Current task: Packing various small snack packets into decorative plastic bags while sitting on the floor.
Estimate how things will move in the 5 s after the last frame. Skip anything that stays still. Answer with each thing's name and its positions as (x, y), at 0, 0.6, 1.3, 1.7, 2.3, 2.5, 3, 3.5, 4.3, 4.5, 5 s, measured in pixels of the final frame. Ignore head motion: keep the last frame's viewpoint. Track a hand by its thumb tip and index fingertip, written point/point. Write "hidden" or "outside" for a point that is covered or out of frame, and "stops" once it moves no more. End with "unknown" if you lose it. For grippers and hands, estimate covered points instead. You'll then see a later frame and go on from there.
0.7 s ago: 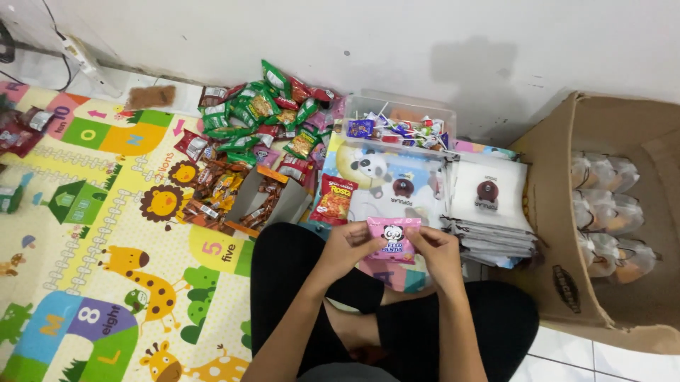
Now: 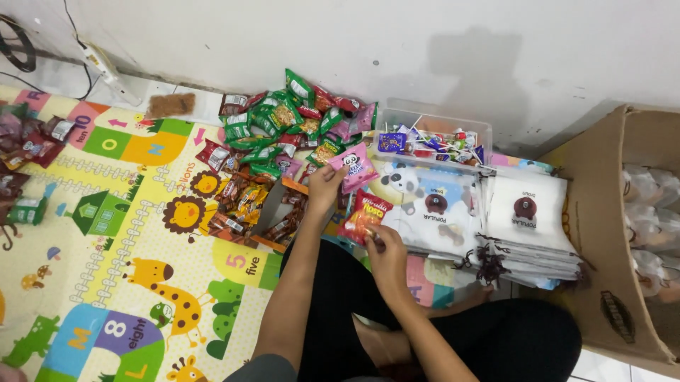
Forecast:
left hand: (348, 169)/(341, 164) (308, 189)/(306, 182) (314, 218)/(310, 209) (305, 212)/(305, 216) (296, 222)/(299, 219) (296, 220)/(299, 218) (332, 190)/(339, 184) (351, 195)/(348, 188) (262, 205)/(247, 188) (254, 209)/(247, 198) (250, 203)/(241, 191)
right hand: (365, 240)/(366, 227) (382, 238)/(380, 224) (381, 227)/(382, 220) (414, 248)/(415, 240) (432, 254)/(429, 247) (432, 253)/(429, 245) (432, 250)/(428, 242) (427, 253)/(421, 243) (425, 251)/(421, 242) (430, 251)/(424, 244) (437, 251)/(431, 246)

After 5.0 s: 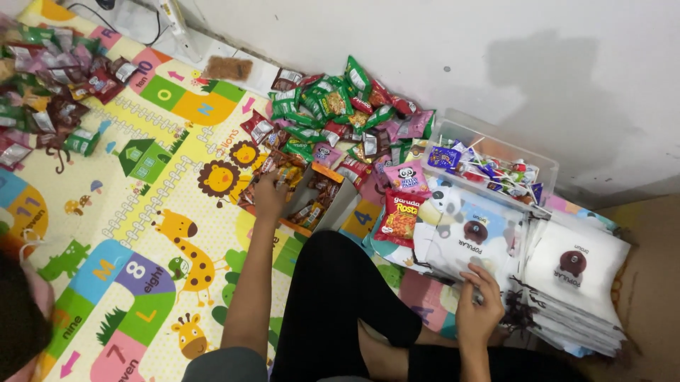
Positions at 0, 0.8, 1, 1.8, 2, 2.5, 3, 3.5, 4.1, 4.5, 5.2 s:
red Garuda Rosta packet: (399, 219) (399, 219) (399, 219) (399, 219) (399, 219) (399, 219) (399, 219) (409, 218) (458, 333) (495, 342) (486, 325)
small yellow snack packet: (280, 176) (445, 236) (436, 220) (434, 208) stops
red lollipop in white wrapper: hidden hidden hidden hidden hidden (482, 161) (434, 206) stops
translucent bear drawstring bag: (473, 238) (473, 238) (473, 238) (473, 238) (473, 238) (473, 238) (473, 238) (473, 238) (473, 238) (479, 241) (498, 255)
left hand: (284, 185)/(278, 171) (394, 247)/(403, 233) (377, 234)/(384, 225) (353, 212)/(359, 206) (357, 216)/(362, 212) (357, 216)/(361, 216) (363, 213)/(365, 209) (413, 226)/(387, 209) (443, 327)/(455, 292) (454, 276)/(453, 271) (482, 287)/(482, 281)
right hand: (466, 283)/(462, 277) (464, 237)/(469, 232) (449, 216)/(455, 206) (493, 166)/(490, 161) (481, 147)/(476, 139) (502, 182)/(504, 188) (444, 235)/(446, 233) (447, 288)/(444, 280) (470, 341)/(471, 332) (512, 363)/(507, 356) (503, 346)/(495, 339)

